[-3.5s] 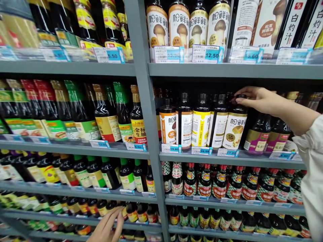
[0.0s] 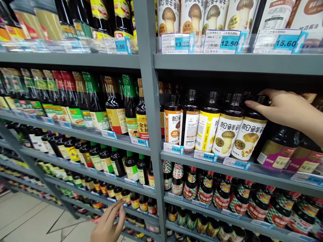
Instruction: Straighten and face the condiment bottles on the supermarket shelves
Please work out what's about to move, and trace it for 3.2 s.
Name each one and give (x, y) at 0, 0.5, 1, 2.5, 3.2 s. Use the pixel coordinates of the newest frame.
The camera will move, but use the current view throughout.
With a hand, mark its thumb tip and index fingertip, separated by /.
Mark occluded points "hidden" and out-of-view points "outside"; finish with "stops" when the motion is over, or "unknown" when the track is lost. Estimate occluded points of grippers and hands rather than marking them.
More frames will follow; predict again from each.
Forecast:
white and gold mushroom-label bottle: (250, 130) (250, 130) (242, 137) stops
left hand: (123, 206)/(124, 202) (120, 209)/(121, 205) (116, 214)/(119, 210) (100, 223)/(105, 218) (102, 225)/(107, 219)
right hand: (246, 104)/(256, 99) (248, 104)/(252, 101) (208, 96)/(211, 88) (203, 100)/(221, 101) (182, 96)/(197, 93)

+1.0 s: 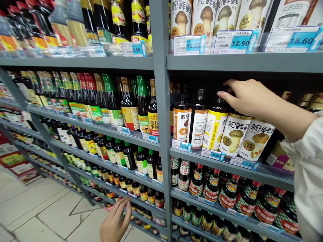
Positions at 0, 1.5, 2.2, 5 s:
left hand: (129, 203)/(131, 200) (115, 209)/(119, 206) (116, 211)/(120, 207) (103, 216)/(107, 211)
right hand: (217, 96)/(220, 88) (212, 99)/(229, 101) (191, 95)/(205, 92) (182, 111)/(178, 96)

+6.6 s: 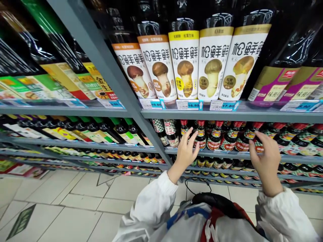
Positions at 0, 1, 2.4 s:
left hand: (197, 143)/(197, 132) (194, 155)/(189, 144) (168, 157)/(171, 151)

